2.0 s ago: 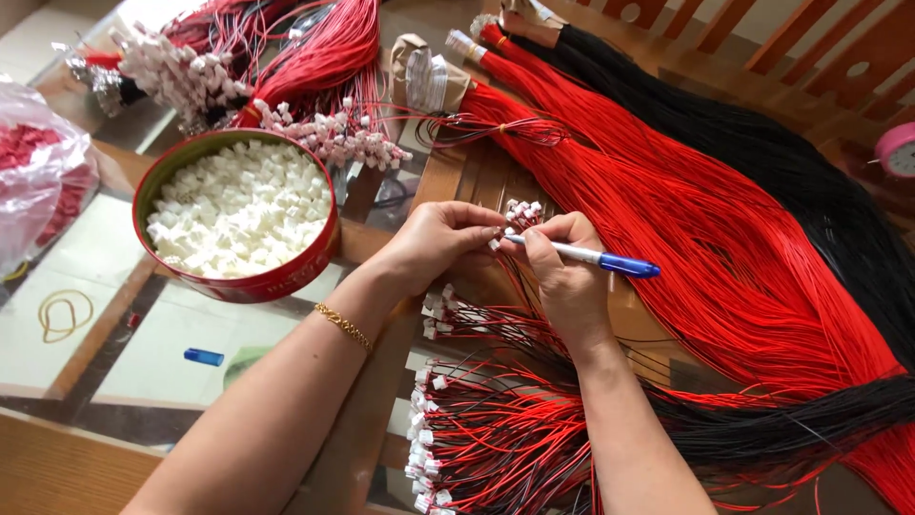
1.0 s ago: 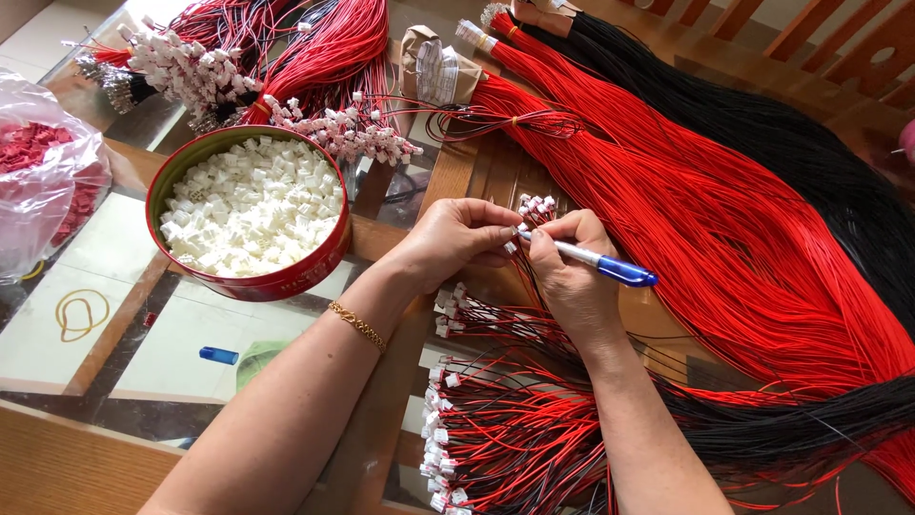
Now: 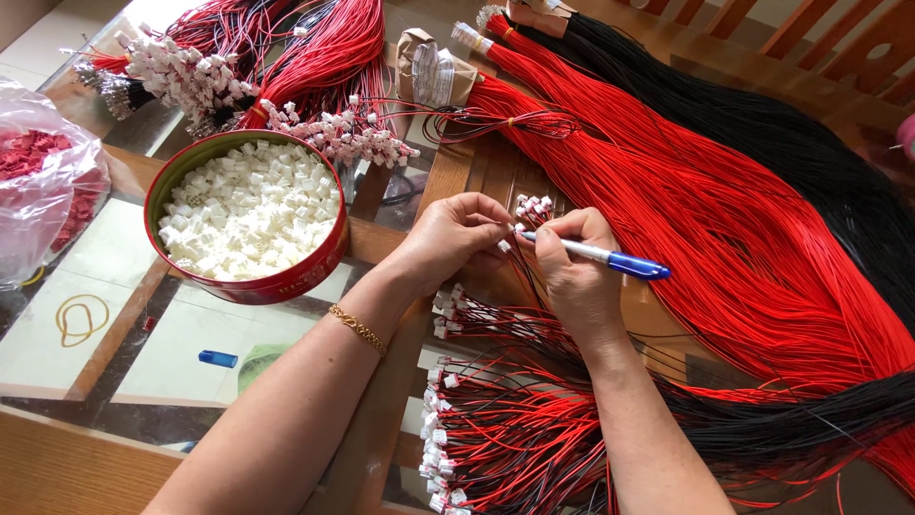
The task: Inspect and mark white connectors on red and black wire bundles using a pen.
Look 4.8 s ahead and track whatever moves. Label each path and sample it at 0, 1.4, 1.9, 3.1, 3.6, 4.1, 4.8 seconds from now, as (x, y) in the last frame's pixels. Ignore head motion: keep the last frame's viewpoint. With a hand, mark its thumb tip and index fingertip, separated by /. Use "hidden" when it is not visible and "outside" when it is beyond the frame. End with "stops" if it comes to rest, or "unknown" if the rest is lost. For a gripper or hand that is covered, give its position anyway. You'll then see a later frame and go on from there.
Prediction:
small bunch of red and black wires with white connectors: (536, 213) (539, 210) (536, 209) (539, 211) (538, 212) (537, 226) (554, 224)
left hand: (503, 229)/(505, 216) (506, 233)/(514, 223) (506, 235)/(512, 220) (510, 238)/(512, 226) (508, 238)/(509, 226) (466, 266)/(478, 252) (495, 274)/(509, 269)
right hand: (543, 231)/(549, 238) (539, 239)/(549, 243) (541, 236)/(549, 242) (536, 240)/(544, 242) (545, 235)/(552, 243) (531, 247)/(532, 249) (544, 239)/(549, 243)

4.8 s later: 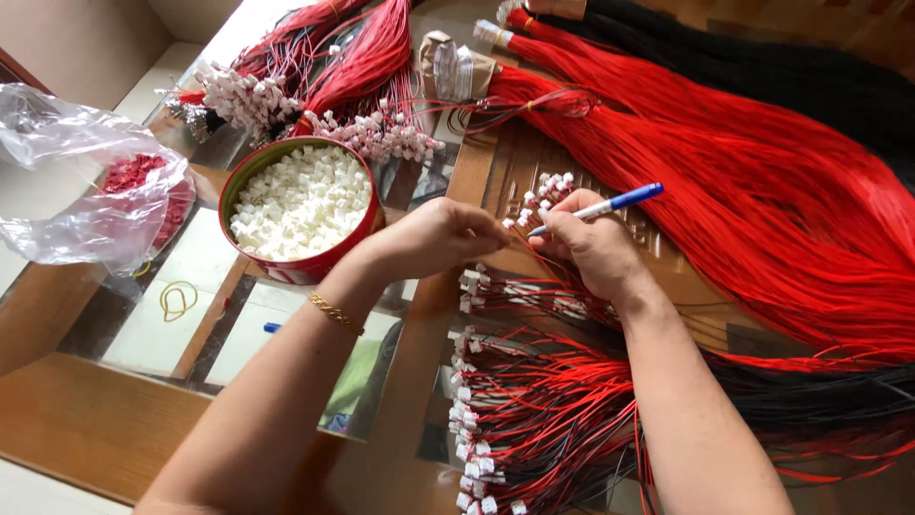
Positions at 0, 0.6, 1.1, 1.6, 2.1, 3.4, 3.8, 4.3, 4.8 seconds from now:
blue and white marker pen: (595, 210) (587, 225) (589, 231) (587, 232) (591, 229) (570, 243) (586, 245) (602, 233) (591, 240)
red and black wire with white connector: (506, 237) (514, 220) (518, 224) (519, 226) (518, 226) (497, 230) hidden hidden hidden
red and black wire with white connector: hidden hidden hidden hidden hidden hidden hidden (491, 262) (519, 217)
left hand: (491, 249)/(506, 245) (506, 224)/(514, 207) (510, 228)/(517, 215) (512, 231)/(517, 217) (511, 229)/(517, 216) (488, 237)/(488, 221) (484, 269)/(489, 270) (493, 271)/(494, 267) (505, 218)/(514, 210)
right hand: (538, 215)/(548, 220) (534, 217)/(543, 219) (539, 225)/(546, 225) (538, 228)/(544, 227) (536, 219)/(542, 221) (516, 236)/(521, 228) (535, 238)/(538, 232) (555, 218)/(553, 219) (546, 222)/(548, 221)

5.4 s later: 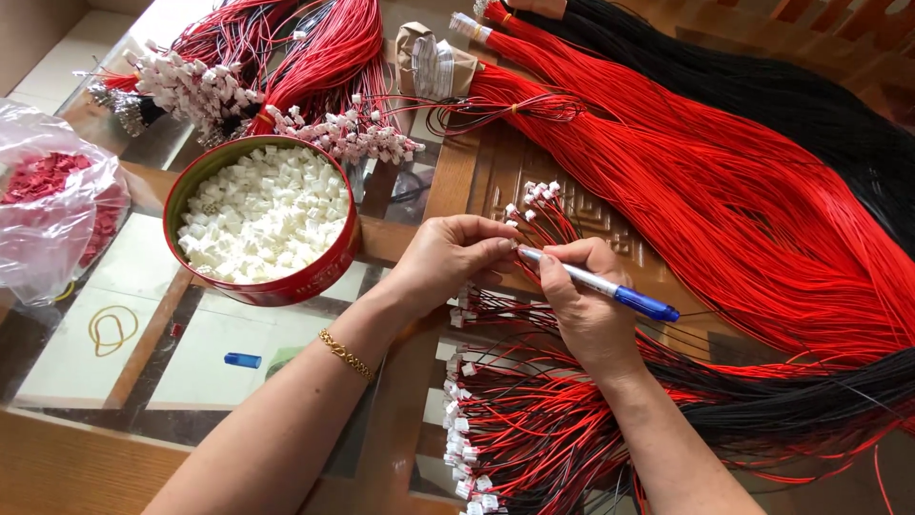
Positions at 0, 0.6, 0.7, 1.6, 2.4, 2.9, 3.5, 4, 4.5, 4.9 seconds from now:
blue and white marker pen: (596, 283) (602, 282) (602, 282) (610, 284) (600, 272) (615, 268) (609, 290) (604, 295) (603, 296) (615, 304)
red and black wire with white connector: hidden hidden hidden hidden (480, 301) (521, 268) (520, 255) (522, 258) (523, 259) (515, 255)
left hand: (504, 245)/(510, 232) (510, 251)/(513, 237) (510, 251)/(514, 238) (508, 245)/(510, 234) (482, 297)/(485, 292) (511, 275)/(517, 265) (514, 259)/(518, 243) (520, 262)/(519, 247) (521, 265)/(521, 249) (514, 261)/(513, 246)
right hand: (541, 262)/(545, 259) (544, 264)/(548, 260) (546, 261)/(549, 259) (551, 259)/(552, 264) (547, 264)/(548, 259) (560, 249)/(558, 245) (557, 266)/(559, 265) (546, 272)/(549, 269) (543, 273)/(547, 271) (557, 271)/(556, 279)

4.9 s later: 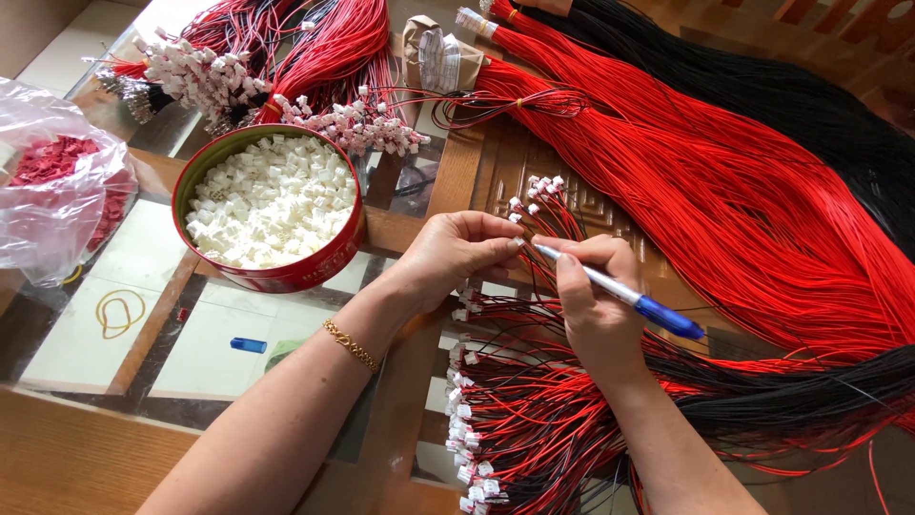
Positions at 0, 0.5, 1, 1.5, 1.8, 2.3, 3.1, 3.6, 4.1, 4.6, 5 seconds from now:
blue and white marker pen: (618, 289) (611, 267) (623, 256) (621, 263) (598, 281) (606, 272) (602, 275) (615, 289) (606, 276) (604, 283) (604, 284)
red and black wire with white connector: hidden (488, 294) (519, 246) (512, 229) (516, 229) (523, 231) (524, 236) (524, 233) (533, 214) hidden hidden
red and black wire with white connector: hidden hidden hidden hidden hidden hidden hidden hidden (500, 256) (522, 241) (524, 243)
left hand: (518, 245)/(517, 232) (480, 307)/(492, 292) (510, 255)/(526, 239) (507, 241)/(515, 231) (513, 236)/(514, 216) (520, 239)/(517, 224) (523, 246)/(522, 227) (519, 242)/(516, 225) (507, 237)/(522, 206) (516, 239)/(517, 217) (518, 241)/(511, 206)
right hand: (561, 255)/(560, 264) (552, 252)/(554, 252) (574, 235)/(569, 236) (571, 232)/(572, 232) (542, 252)/(547, 250) (550, 248)/(555, 249) (547, 252)/(550, 250) (558, 252)/(555, 259) (552, 249)/(553, 247) (552, 254)/(552, 255) (548, 256)/(552, 256)

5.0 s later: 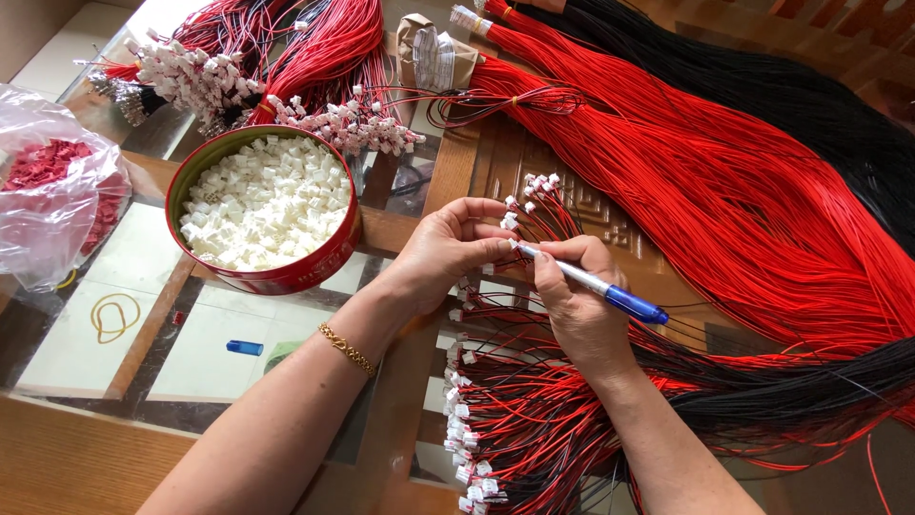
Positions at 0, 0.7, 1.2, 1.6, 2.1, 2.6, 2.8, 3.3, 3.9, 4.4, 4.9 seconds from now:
blue and white marker pen: (592, 283) (594, 285) (587, 283) (598, 275) (589, 282) (588, 283) (588, 283) (580, 282) (591, 254) (592, 255) (601, 251)
red and black wire with white connector: hidden hidden hidden hidden hidden hidden hidden hidden (467, 273) (466, 275) (498, 216)
left hand: (507, 243)/(500, 208) (508, 244)/(499, 210) (503, 232)/(496, 211) (509, 232)/(500, 209) (504, 236)/(499, 205) (506, 238)/(499, 206) (505, 238)/(498, 206) (504, 229)/(496, 198) (466, 310)/(480, 286) (454, 291)/(479, 286) (489, 239)/(504, 230)
right hand: (537, 258)/(541, 257) (538, 259)/(543, 261) (528, 259)/(531, 259) (547, 246)/(548, 244) (535, 257)/(538, 256) (534, 259)/(539, 259) (533, 258)/(538, 258) (519, 265)/(523, 260) (535, 242)/(537, 237) (535, 242)/(536, 237) (547, 228)/(546, 224)

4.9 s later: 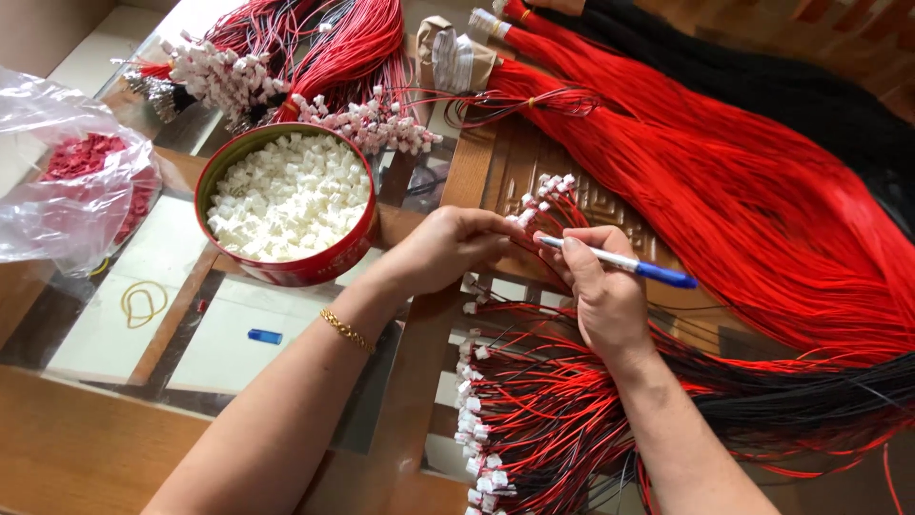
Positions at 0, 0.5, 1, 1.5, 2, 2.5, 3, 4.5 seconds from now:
blue and white marker pen: (618, 260) (604, 276) (606, 271) (604, 276) (604, 277) (595, 279) (613, 258) (606, 281)
red and black wire with white connector: hidden hidden hidden hidden hidden hidden (478, 282) (527, 243)
left hand: (505, 246)/(520, 236) (511, 220)/(520, 218) (514, 230)/(517, 218) (521, 235)/(512, 207) (522, 238)/(509, 216) (518, 230)/(510, 212) (485, 329)/(492, 297) (527, 247)/(522, 233)
right hand: (564, 236)/(563, 232) (549, 247)/(549, 251) (555, 245)/(559, 246) (553, 251)/(558, 252) (547, 252)/(552, 251) (540, 258)/(542, 256) (562, 242)/(562, 241) (555, 258)/(558, 256)

